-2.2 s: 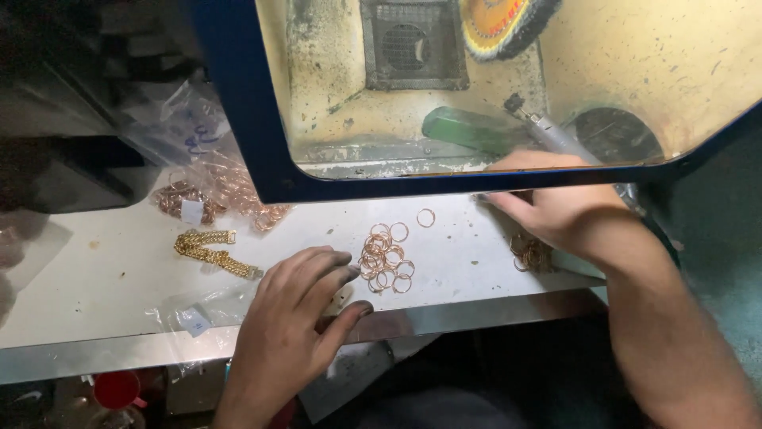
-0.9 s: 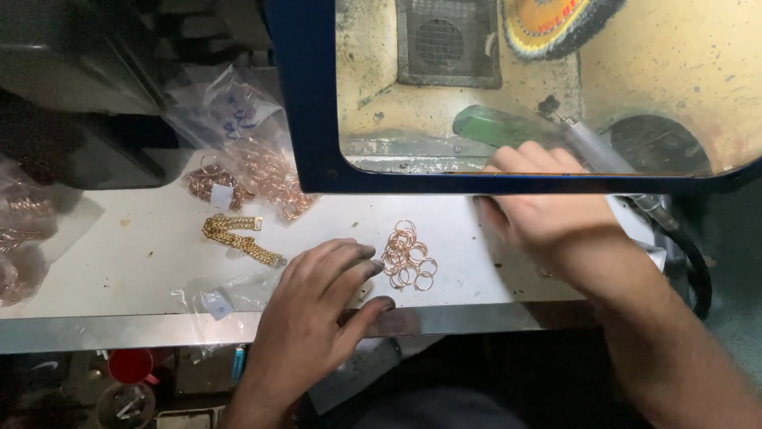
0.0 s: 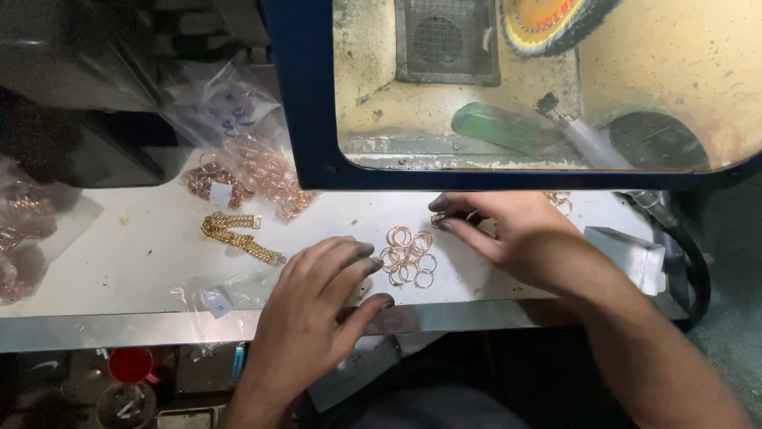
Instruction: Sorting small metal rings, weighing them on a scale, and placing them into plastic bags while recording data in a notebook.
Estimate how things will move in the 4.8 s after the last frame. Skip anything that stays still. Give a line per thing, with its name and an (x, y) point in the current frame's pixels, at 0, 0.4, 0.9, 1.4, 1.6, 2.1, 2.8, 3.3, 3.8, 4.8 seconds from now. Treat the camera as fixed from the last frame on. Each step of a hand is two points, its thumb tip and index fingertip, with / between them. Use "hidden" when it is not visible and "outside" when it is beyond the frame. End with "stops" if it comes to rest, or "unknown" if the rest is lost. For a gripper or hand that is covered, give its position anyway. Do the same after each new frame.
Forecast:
bunch of rose-gold rings: (407, 256) (407, 256) (407, 256) (407, 256) (407, 256) (407, 256) (407, 256) (407, 256) (407, 256) (391, 252)
right hand: (448, 228)/(438, 209) (464, 249)/(452, 226) (491, 253)/(447, 235) (458, 259)/(454, 257) (466, 258)/(461, 253) (495, 211)/(506, 200) (427, 244)/(428, 227) (449, 254)/(453, 232) (504, 183)/(498, 179) (404, 269)/(397, 240)

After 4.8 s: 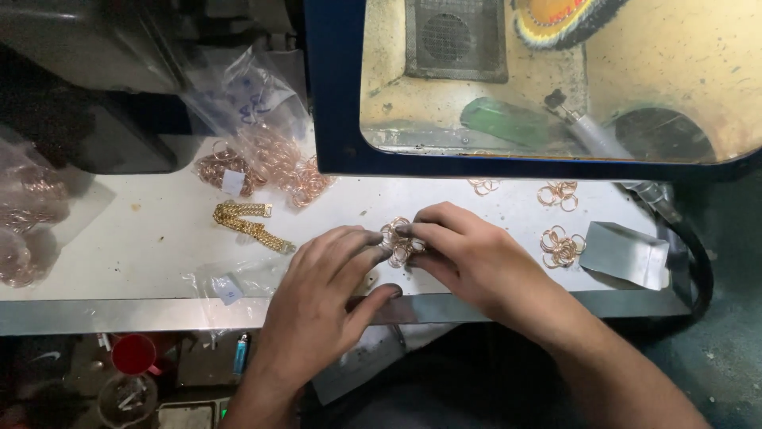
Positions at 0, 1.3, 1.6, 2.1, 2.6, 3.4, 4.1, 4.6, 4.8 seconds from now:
right hand: (413, 259)/(406, 231) (474, 265)/(474, 245) (437, 280)/(438, 268) (439, 259)/(431, 243) (430, 245)/(413, 214) (433, 232)/(428, 223) (418, 223)/(415, 211) (491, 279)/(470, 251) (442, 266)/(430, 236)

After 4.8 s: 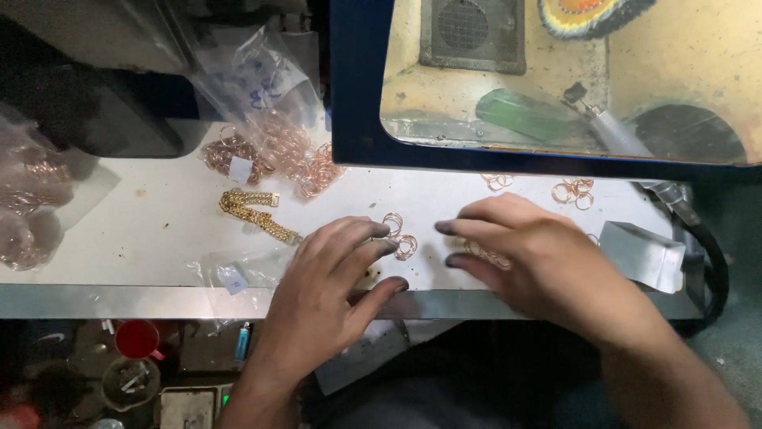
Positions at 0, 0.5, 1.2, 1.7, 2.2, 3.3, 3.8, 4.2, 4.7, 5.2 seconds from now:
clear plastic bag marked 44: (239, 275) (239, 275) (239, 275) (252, 288) (238, 284) (164, 271) (182, 288) (138, 266) (162, 284) (180, 419)
left hand: (399, 287)/(391, 244) (397, 286)/(388, 246) (393, 283)/(385, 253) (344, 310)/(335, 300) (320, 313)/(308, 285) (200, 326)/(135, 297) (170, 323)/(164, 314) (157, 329)/(114, 316) (155, 340)/(114, 331) outside
right hand: (453, 262)/(442, 231) (430, 239)/(431, 220) (502, 268)/(510, 251) (478, 262)/(474, 249) (487, 280)/(489, 269) (428, 206)/(417, 197) (440, 188)/(431, 173) (450, 195)/(444, 161) (483, 335)/(488, 326) (511, 375)/(502, 359)

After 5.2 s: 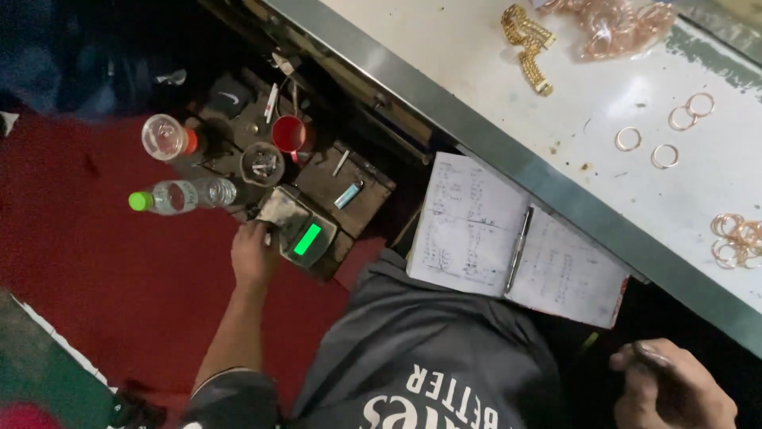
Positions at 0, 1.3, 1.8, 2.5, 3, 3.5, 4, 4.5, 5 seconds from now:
bunch of rose-gold rings: (737, 241) (737, 241) (737, 241) (737, 241) outside outside (760, 254) outside outside
left hand: (273, 231)/(269, 231) (296, 276)/(290, 274) (364, 243)/(364, 238) (691, 245)/(704, 227) outside outside (702, 225)/(755, 210) (638, 262)/outside (721, 216)/outside
right hand: (637, 358)/(636, 339) (669, 371)/(669, 363) outside outside outside outside outside outside outside

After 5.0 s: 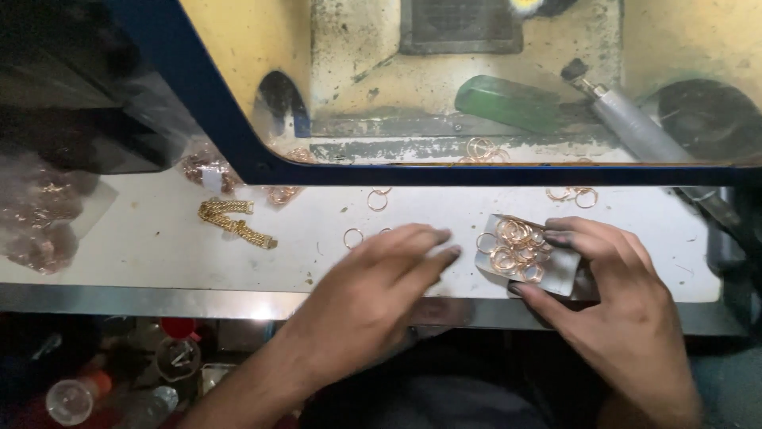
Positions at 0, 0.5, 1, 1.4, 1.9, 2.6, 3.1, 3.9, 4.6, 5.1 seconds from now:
small metal scoop: (529, 256) (476, 252) (465, 246) (466, 241) (475, 242) (638, 224) (639, 226) (575, 230) (541, 195) (523, 212)
bunch of rose-gold rings: (516, 249) (467, 249) (459, 240) (461, 236) (470, 240) (627, 219) (621, 219) (557, 224) (528, 197) (511, 207)
left hand: (432, 287)/(453, 247) (393, 254)/(404, 224) (367, 217)/(369, 190) (409, 253)/(436, 222) (430, 271)/(449, 246) (490, 215)/(521, 159) (543, 203)/(629, 164) (497, 220)/(535, 208) (486, 181)/(495, 194) (461, 204)/(459, 185)
right hand: (524, 288)/(554, 233) (476, 287)/(494, 228) (463, 277)/(485, 219) (458, 272)/(483, 213) (461, 272)/(491, 215) (616, 250)/(691, 216) (615, 249)/(681, 215) (559, 262)/(614, 210) (534, 213)/(571, 156) (520, 236)/(559, 189)

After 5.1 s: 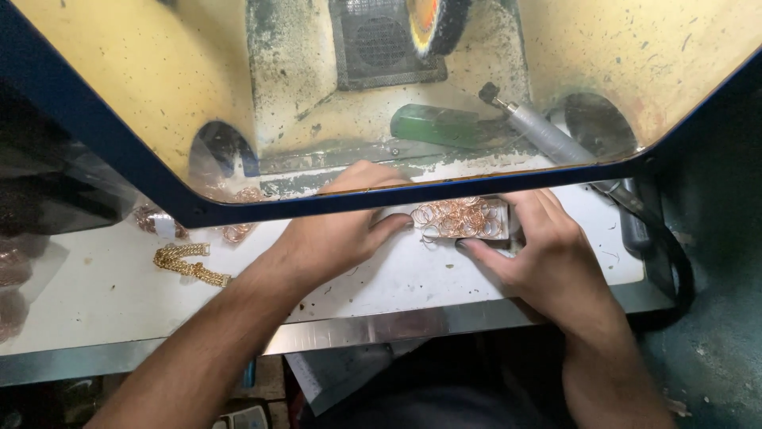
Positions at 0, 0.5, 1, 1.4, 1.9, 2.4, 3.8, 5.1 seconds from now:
small metal scoop: (464, 222) (458, 228) (452, 245) (463, 247) (480, 206) (491, 181) (463, 234) (435, 255)
clear plastic bag marked 44: hidden hidden hidden hidden outside outside (339, 282) (339, 282)
bunch of rose-gold rings: (458, 218) (459, 225) (449, 245) (458, 245) (481, 205) (496, 180) (462, 233) (426, 255)
left hand: (410, 221)/(405, 204) (425, 229)/(431, 217) (418, 278)/(416, 264) (308, 319)/(293, 311) outside outside (386, 308)/(373, 230) (409, 296)/(378, 229)
right hand: (468, 243)/(493, 197) (459, 254)/(475, 199) (455, 278)/(475, 216) (469, 275)/(479, 212) unknown

